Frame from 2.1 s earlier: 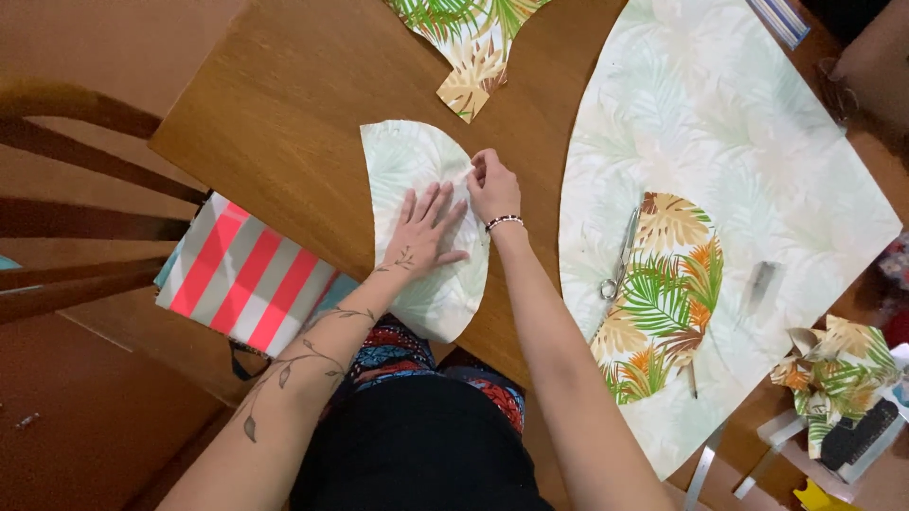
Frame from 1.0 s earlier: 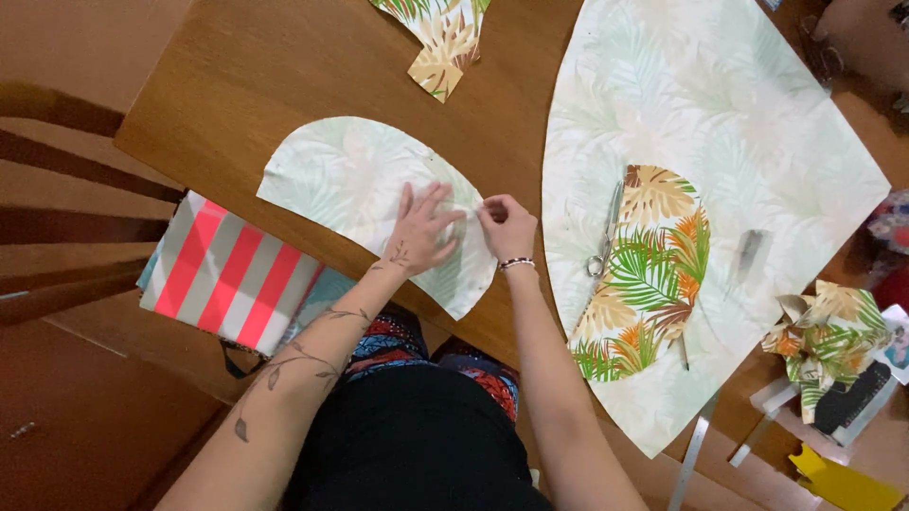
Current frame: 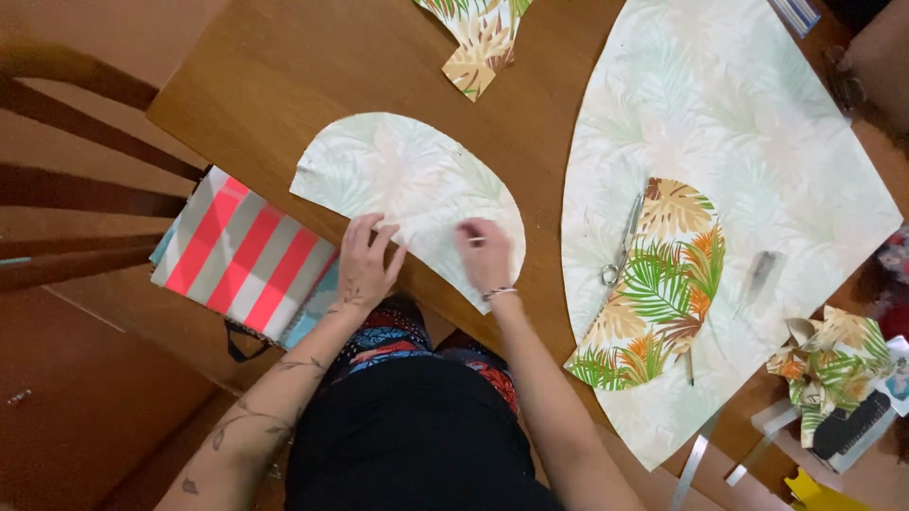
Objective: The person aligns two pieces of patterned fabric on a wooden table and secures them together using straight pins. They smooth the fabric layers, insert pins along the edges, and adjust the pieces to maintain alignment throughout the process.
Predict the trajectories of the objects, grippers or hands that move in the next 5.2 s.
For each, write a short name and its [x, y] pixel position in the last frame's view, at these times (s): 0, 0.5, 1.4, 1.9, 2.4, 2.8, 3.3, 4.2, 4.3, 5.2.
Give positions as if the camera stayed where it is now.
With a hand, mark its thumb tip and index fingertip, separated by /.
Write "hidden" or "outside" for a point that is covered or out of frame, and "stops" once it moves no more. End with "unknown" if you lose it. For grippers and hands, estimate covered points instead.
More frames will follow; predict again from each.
pinned curved pale fabric panel: [412, 196] [410, 197] [414, 198] [408, 212] [422, 214] [421, 218] [420, 219] [420, 224] stops
straight pin: [476, 240] [416, 254] [414, 250] [427, 263] [440, 276] [450, 286] [446, 283] stops
left hand: [404, 245]/[396, 229] [408, 257]/[389, 230] [410, 257]/[396, 232] [424, 275]/[422, 262] [449, 281]/[457, 269] [447, 279]/[453, 269] [447, 281]/[451, 270] stops
right hand: [459, 232]/[457, 226] [417, 254]/[420, 250] [415, 251]/[417, 245] [478, 265]/[481, 260] [450, 298]/[456, 294] [447, 292]/[450, 289] stops

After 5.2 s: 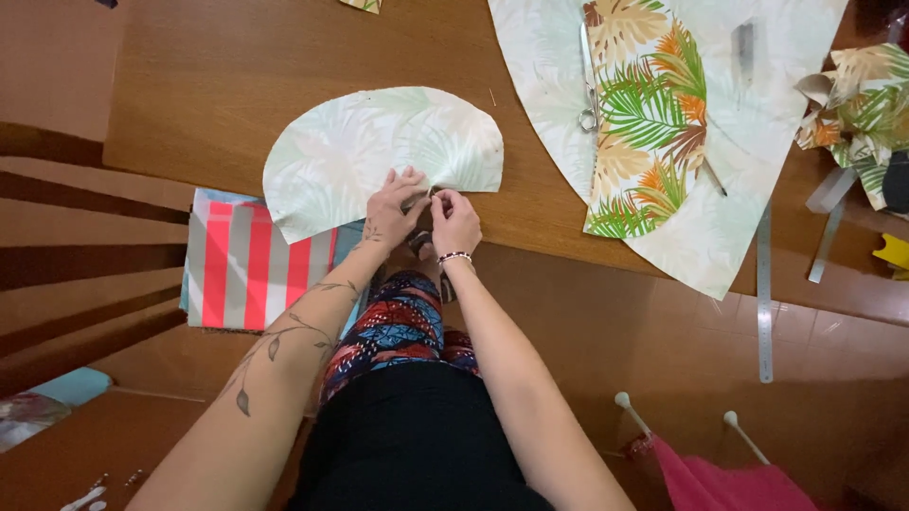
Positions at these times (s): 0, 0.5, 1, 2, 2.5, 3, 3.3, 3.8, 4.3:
straight pin: [432, 190] [432, 189] [431, 186] [459, 181] [443, 130] [446, 130] [443, 128] [440, 126] [437, 123]
left hand: [431, 198]/[429, 189] [427, 197]/[429, 190] [425, 197]/[429, 189] [420, 170]/[411, 153] [435, 153]/[433, 127] [443, 144]/[440, 121] [442, 148]/[442, 120] [440, 148]/[439, 117] [442, 141]/[441, 109]
right hand: [433, 197]/[436, 197] [432, 196]/[436, 196] [429, 192]/[434, 192] [464, 185]/[464, 181] [449, 135]/[445, 132] [452, 131]/[448, 126] [448, 132]/[446, 128] [441, 126]/[442, 126] [438, 124]/[439, 118]

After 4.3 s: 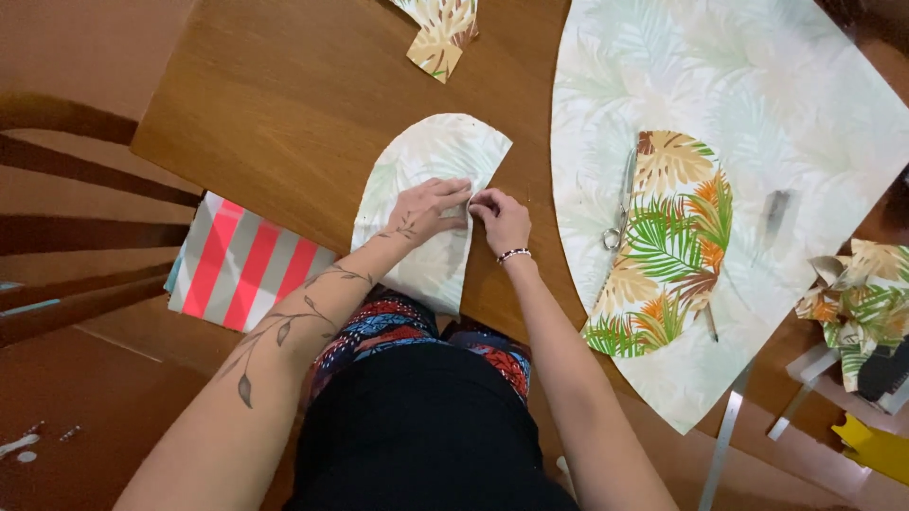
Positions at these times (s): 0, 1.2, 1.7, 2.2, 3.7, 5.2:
pinned curved pale fabric panel: [423, 212] [432, 189] [432, 189] [430, 187] [434, 188] [439, 185]
straight pin: hidden [522, 192] [484, 229] [481, 229] [475, 227] hidden
left hand: [468, 222]/[476, 193] [479, 213]/[489, 160] [467, 240]/[468, 212] [466, 239]/[468, 214] [466, 237]/[472, 216] [413, 162]/[405, 147]
right hand: [469, 206]/[472, 201] [522, 202]/[530, 203] [486, 233]/[486, 228] [482, 236]/[484, 231] [472, 230]/[484, 219] [577, 198]/[583, 205]

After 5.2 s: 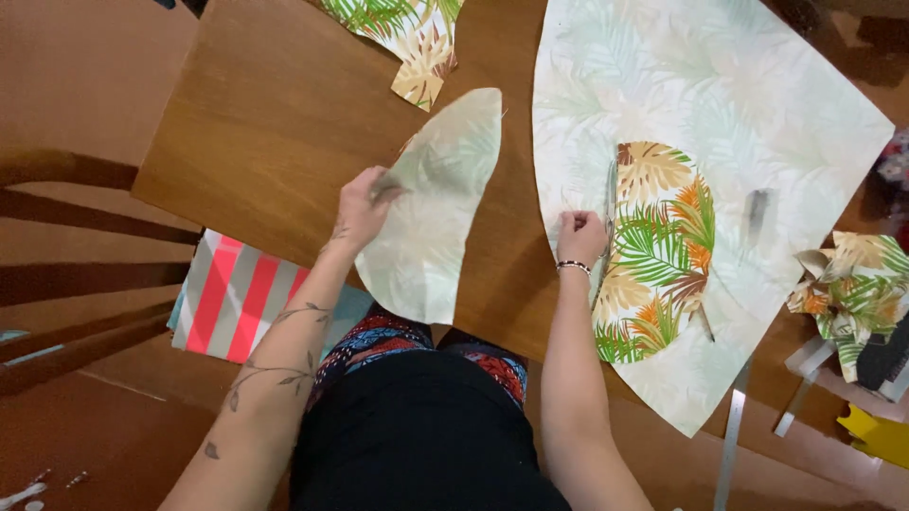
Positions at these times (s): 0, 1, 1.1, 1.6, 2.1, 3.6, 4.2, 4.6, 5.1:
pinned curved pale fabric panel: [430, 210] [309, 144] [307, 141] [296, 148] stops
curved leaf-print fabric piece: [658, 253] [658, 253] [658, 253] [644, 258] [634, 243] [586, 289] [546, 285] [530, 280] [520, 278]
curved leaf-print fabric piece: hidden hidden hidden hidden [686, 340] [598, 313] [598, 313] hidden hidden
left hand: [404, 190]/[395, 176] [379, 179]/[359, 133] [387, 176]/[366, 128] [535, 255]/[538, 232] [588, 243]/[614, 176] [564, 308]/[559, 300] [475, 244]/[446, 233] [447, 266]/[429, 247] [423, 249]/[415, 243]
right hand: [565, 212]/[571, 218] [563, 216]/[567, 221] [564, 217]/[568, 222] [667, 293]/[705, 302] [648, 305]/[640, 300] [619, 266]/[649, 196] [597, 289]/[607, 279] [602, 290]/[610, 286] [603, 292]/[612, 287]

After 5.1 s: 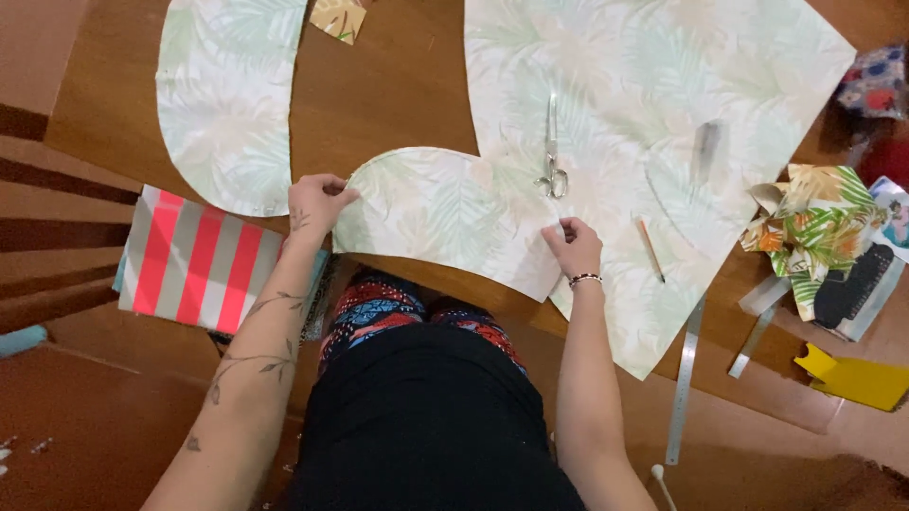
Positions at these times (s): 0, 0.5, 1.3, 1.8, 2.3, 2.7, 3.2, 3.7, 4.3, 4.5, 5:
left hand: [354, 190]/[347, 185] [348, 202]/[338, 190] [349, 204]/[342, 190] [347, 202]/[339, 190] [348, 203]/[340, 190] [348, 203]/[339, 190] [347, 204]/[339, 191] [347, 201]/[341, 189] [462, 231]/[464, 207] [475, 244]/[483, 215] [476, 251]/[489, 215]

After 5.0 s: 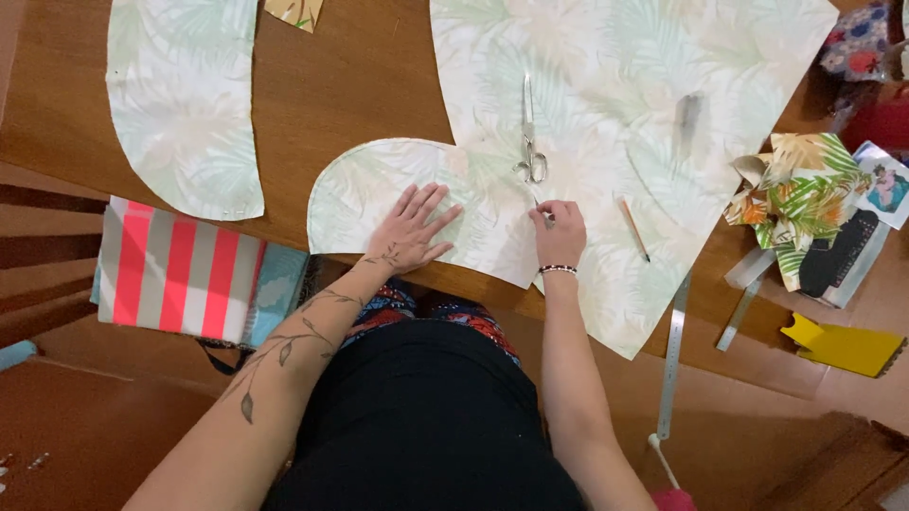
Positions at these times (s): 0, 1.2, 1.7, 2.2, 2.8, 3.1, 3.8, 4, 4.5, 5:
curved leaf-print fabric piece: [425, 203] [419, 202] [388, 205] [380, 209] [379, 208] [360, 203] [399, 210] stops
straight pin: [392, 28] [392, 28] [392, 28] [392, 28] [392, 28] [283, 78] [432, 156] stops
left hand: [455, 244]/[465, 207] [452, 247]/[463, 205] [423, 247]/[433, 203] [427, 245]/[421, 210] [425, 235]/[420, 206] [416, 215]/[412, 179] [433, 209]/[417, 173] [432, 209]/[405, 162] [438, 204]/[415, 161] [436, 203]/[421, 161]
right hand: [530, 214]/[539, 213] [467, 160]/[477, 152] [419, 98]/[431, 84] [303, 105]/[311, 87] [309, 101]/[322, 89] [287, 106]/[299, 99] [434, 162]/[438, 159] stops

